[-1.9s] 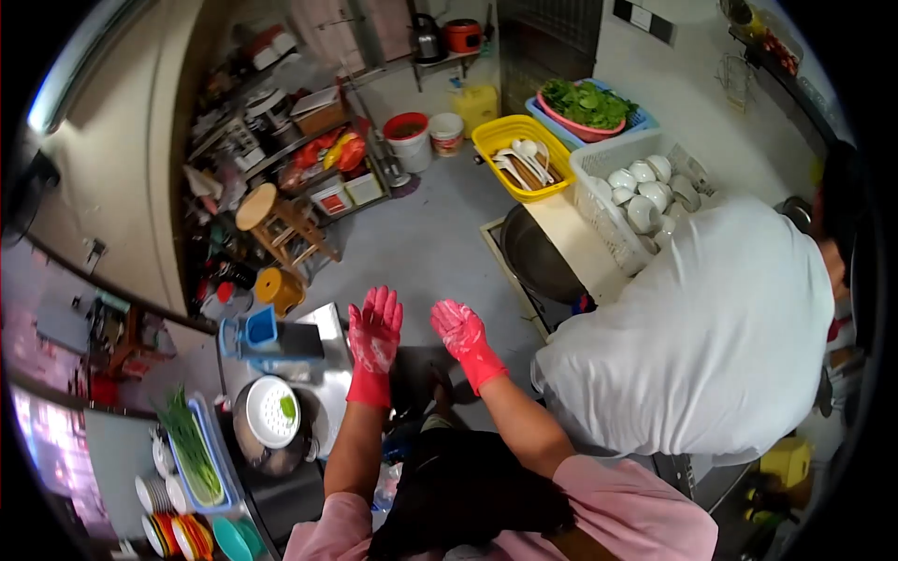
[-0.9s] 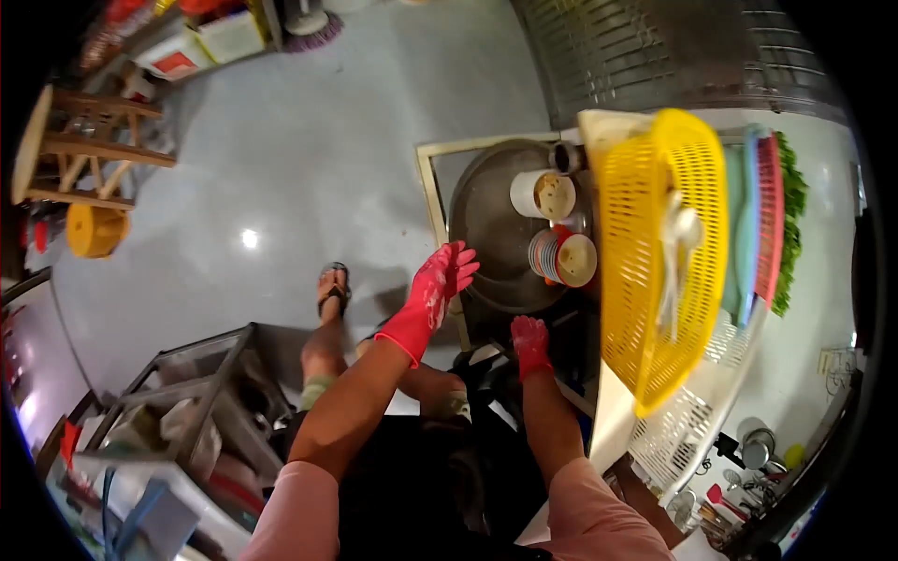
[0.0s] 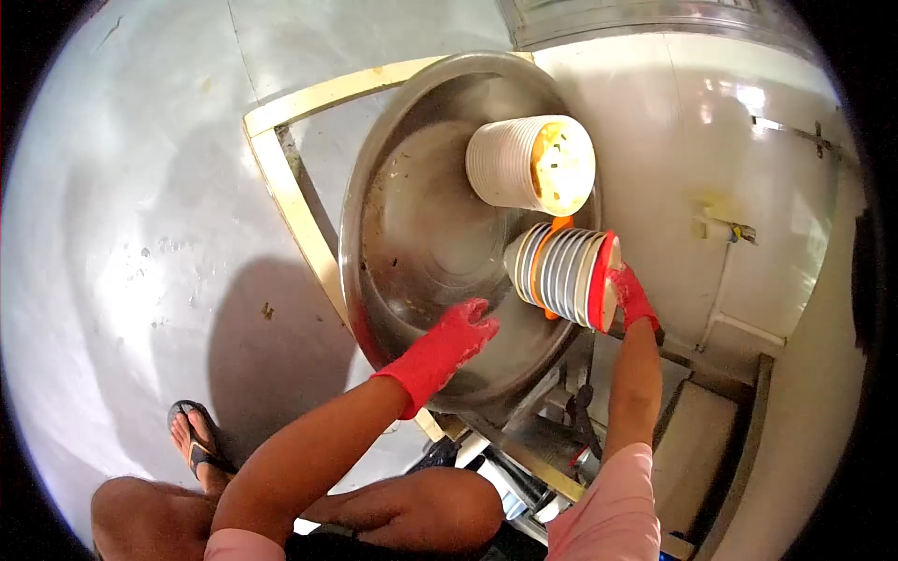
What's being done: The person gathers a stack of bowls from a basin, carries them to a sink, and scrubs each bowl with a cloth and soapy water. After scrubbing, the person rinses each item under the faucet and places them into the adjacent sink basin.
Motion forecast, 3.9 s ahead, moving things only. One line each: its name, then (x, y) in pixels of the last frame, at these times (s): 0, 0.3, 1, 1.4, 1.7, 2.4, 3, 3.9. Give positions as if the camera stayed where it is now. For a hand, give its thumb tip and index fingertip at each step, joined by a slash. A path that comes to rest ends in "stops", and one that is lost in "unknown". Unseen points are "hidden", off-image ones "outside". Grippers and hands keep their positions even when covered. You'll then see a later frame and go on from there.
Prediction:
red two-handled bowl with cream interior: (606, 280) (600, 285) (534, 333) (531, 350) (635, 430) hidden hidden hidden
stack of white dark-rimmed bowls: (571, 272) (565, 279) (481, 315) (470, 327) (571, 395) hidden hidden hidden
bowl stack topped by an orange-handled bowl: (530, 262) (523, 267) (459, 294) (451, 303) (538, 329) hidden hidden hidden
left hand: (502, 321)/(487, 301) (503, 317)/(482, 299) (452, 258)/(426, 256) (457, 272)/(435, 265) (526, 327)/(486, 295) unknown
right hand: (607, 262)/(605, 256) (599, 269)/(594, 264) (557, 294)/(525, 285) (560, 313)/(527, 296) (619, 364)/(580, 344) unknown

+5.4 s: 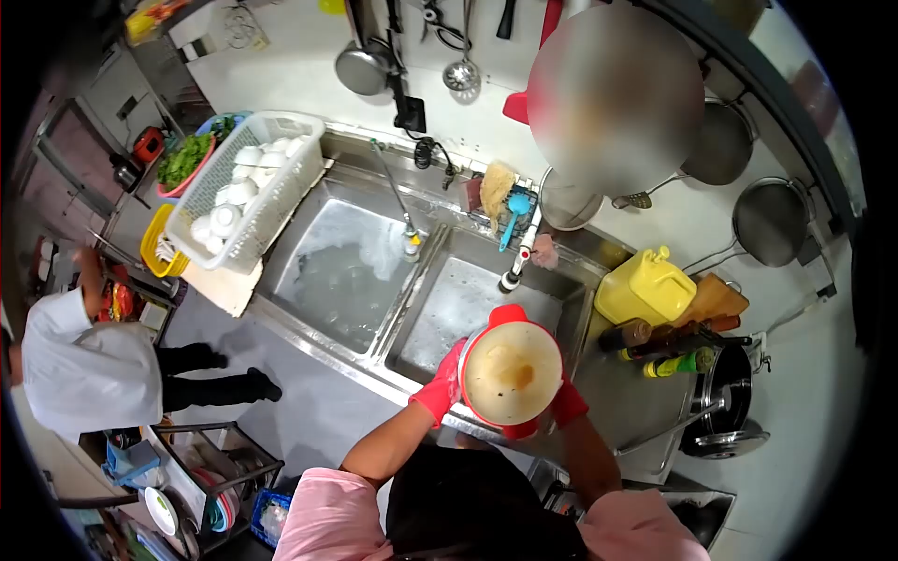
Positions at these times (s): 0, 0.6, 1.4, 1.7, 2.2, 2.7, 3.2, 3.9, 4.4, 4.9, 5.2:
red two-handled bowl with cream interior: (511, 372) (495, 362) (460, 297) (453, 297) (464, 277) (453, 294) (442, 306) (474, 278) (455, 307) (460, 291) (454, 300)
stack of white dark-rimmed bowls: hidden (468, 352) (485, 314) (481, 308) (486, 306) (480, 309) (469, 318) (475, 328) (480, 337) (481, 320) (481, 315)
bowl stack topped by an orange-handled bowl: hidden hidden (475, 336) (476, 339) (493, 323) (522, 299) (525, 291) (537, 282) stops
left hand: (471, 339)/(493, 343) (464, 327)/(476, 333) (444, 314)/(444, 309) (441, 325)/(444, 325) (447, 293)/(457, 299) (446, 312)/(448, 309) (436, 320)/(440, 323) (473, 300)/(469, 292) (480, 311)/(468, 318) (475, 301)/(469, 293) (466, 339)/(463, 320)
right hand: (546, 363)/(532, 361) (518, 356)/(508, 353) (498, 323)/(509, 324) (503, 321)/(519, 328) (507, 321)/(524, 331) (513, 306)/(539, 295) (522, 308)/(533, 288) (481, 332)/(497, 350) (488, 330)/(501, 334) (505, 322)/(521, 321) (484, 327)/(517, 308)

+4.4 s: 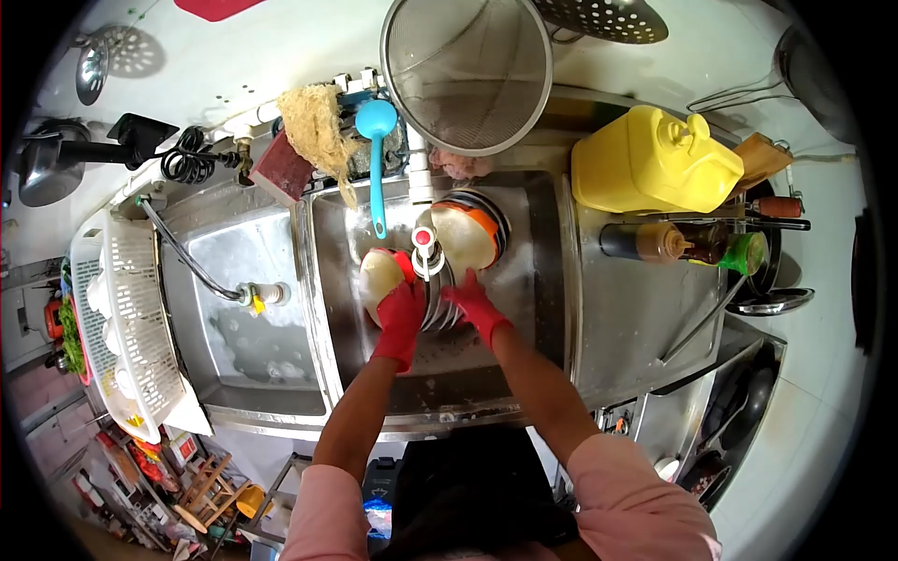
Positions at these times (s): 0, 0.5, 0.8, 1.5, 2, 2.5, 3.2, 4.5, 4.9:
red two-handled bowl with cream interior: (384, 285) (377, 266) (378, 280) (376, 288) (373, 282) (376, 264) (374, 267) (371, 288) (371, 288)
stack of white dark-rimmed bowls: (436, 300) (424, 285) (422, 274) (418, 292) (413, 277) (420, 267) (412, 257) (401, 269) (401, 269)
bowl stack topped by an orange-handled bowl: (469, 231) (469, 231) (469, 231) (469, 231) (469, 231) (469, 231) (469, 231) (480, 273) (476, 248)
left hand: (417, 279)/(408, 291) (401, 274)/(390, 261) (420, 318)/(404, 293) (392, 239)/(379, 240) (407, 302)/(400, 301) (376, 229)/(378, 235) (407, 283)/(400, 283) (484, 320)/(479, 304) (492, 254)/(481, 254)
right hand: (442, 288)/(462, 275) (457, 270)/(479, 245) (434, 295)/(463, 245) (440, 241)/(452, 233) (440, 281)/(462, 247) (453, 234)/(464, 228) (430, 265)/(451, 232) (483, 244)/(485, 238) (503, 246)/(529, 225)

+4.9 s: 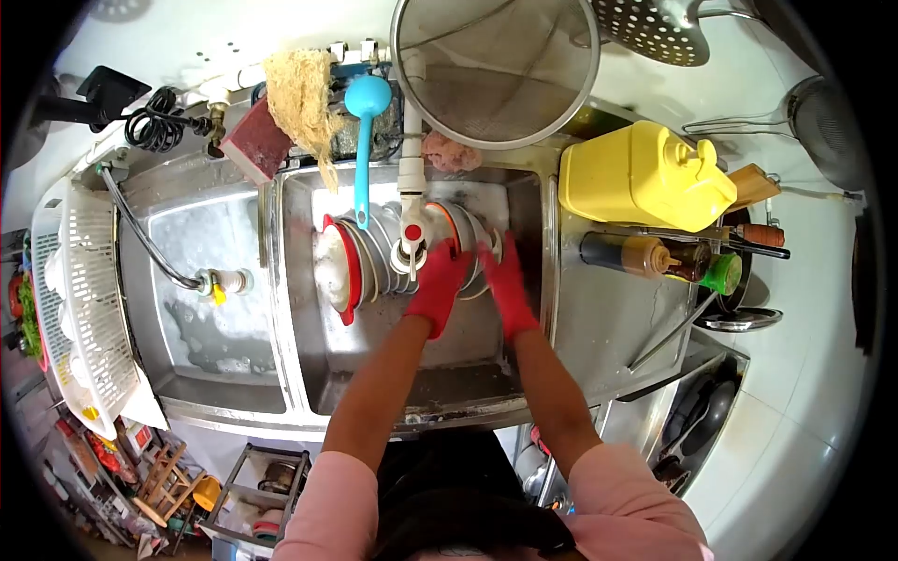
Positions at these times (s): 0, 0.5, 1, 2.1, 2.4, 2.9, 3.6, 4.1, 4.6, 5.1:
red two-handled bowl with cream interior: (335, 268) (335, 268) (335, 268) (335, 268) (364, 326) (371, 327) (398, 312) (428, 309) stops
stack of white dark-rimmed bowls: (377, 257) (377, 257) (377, 257) (377, 257) (377, 257) (350, 271) stops
bowl stack topped by an orange-handled bowl: (457, 247) (453, 259) (451, 236) (442, 231) (439, 235) (458, 237) stops
pink dishcloth: (450, 151) (450, 151) (450, 151) (450, 151) (450, 151) (450, 151) (471, 273) (474, 313) (466, 330) (463, 332)
left hand: (470, 253)/(457, 252) (447, 284)/(432, 282) (463, 290)/(438, 262) (454, 281)/(447, 268) (394, 333)/(369, 324) (337, 321)/(331, 318) (374, 353)/(369, 349) (377, 354)/(369, 344) (442, 338)/(459, 341) (455, 340)/(469, 327)
right hand: (481, 245)/(509, 226) (481, 253)/(492, 232) (477, 256)/(495, 236) (485, 221)/(493, 211) (472, 256)/(477, 257) (474, 240)/(481, 229) (470, 278)/(469, 279) (466, 319)/(473, 326) (491, 347)/(477, 329) (504, 350)/(492, 339)

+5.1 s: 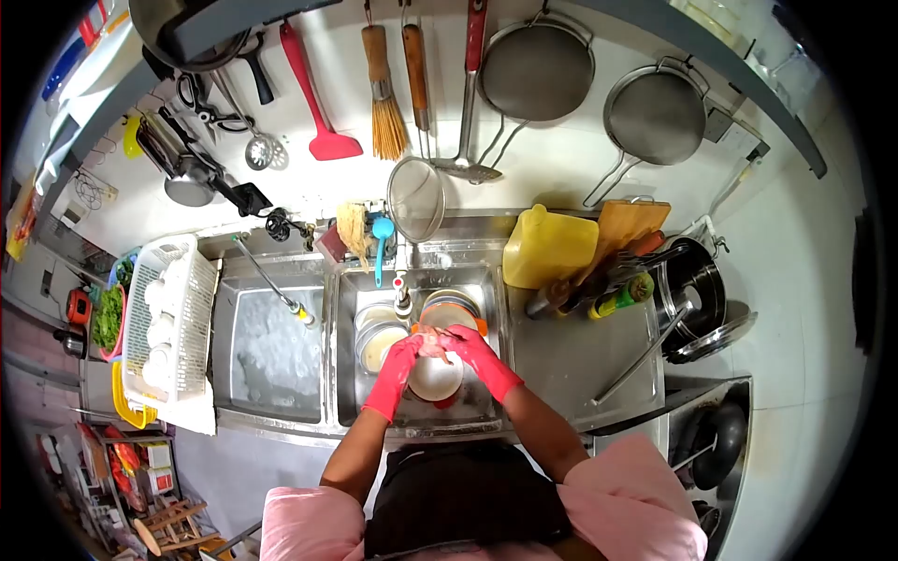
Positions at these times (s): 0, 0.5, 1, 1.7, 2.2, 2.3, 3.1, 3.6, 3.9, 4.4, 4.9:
pink dishcloth: (429, 341) (445, 344) (444, 333) (473, 280) (509, 252) (509, 254) (509, 258) (449, 326) (431, 354) (471, 371) (477, 374)
left hand: (420, 336)/(430, 334) (439, 337)/(454, 332) (417, 330)/(436, 320) (467, 292)/(464, 292) (505, 259)/(514, 261) (510, 253)/(523, 255) (504, 227)/(523, 245) (442, 330)/(443, 325) (437, 342)/(441, 336) (417, 393)/(409, 395) (438, 385)/(438, 388)
right hand: (445, 339)/(440, 337) (443, 322)/(441, 316) (457, 293)/(456, 301) (526, 218)/(531, 221) (520, 178)/(526, 188) (521, 181)/(527, 191) (524, 180)/(529, 184) (463, 321)/(461, 317) (428, 351)/(429, 343) (468, 359)/(467, 358) (481, 358)/(482, 356)

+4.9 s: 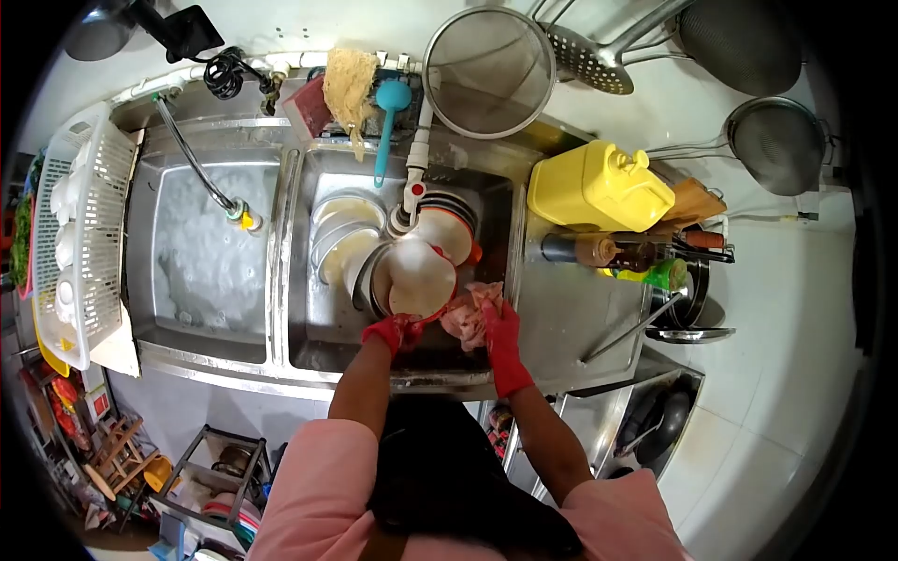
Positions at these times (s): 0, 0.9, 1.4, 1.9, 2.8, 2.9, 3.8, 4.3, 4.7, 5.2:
red two-handled bowl with cream interior: (418, 279) (435, 307) (414, 303) (404, 297) (400, 295) (394, 287) (383, 290) (391, 326) (391, 323) (381, 294)
pink dishcloth: (471, 314) (437, 289) (425, 273) (405, 273) (381, 274) (378, 298) (368, 305) (390, 284) (399, 278) (430, 289)
left hand: (415, 313)/(414, 318) (429, 308)/(430, 292) (410, 322)/(402, 295) (382, 291)/(377, 272) (375, 282)/(378, 270) (373, 279)/(375, 266) (366, 280)/(374, 272) (369, 316)/(378, 298) (379, 316)/(388, 290) (359, 302)/(369, 284)
right hand: (488, 302)/(486, 296) (433, 277)/(431, 275) (410, 276)/(414, 268) (401, 275)/(407, 268) (381, 272)/(380, 269) (372, 281)/(366, 280) (377, 313)/(373, 305) (399, 285)/(394, 272) (399, 286)/(400, 276) (425, 287)/(418, 283)

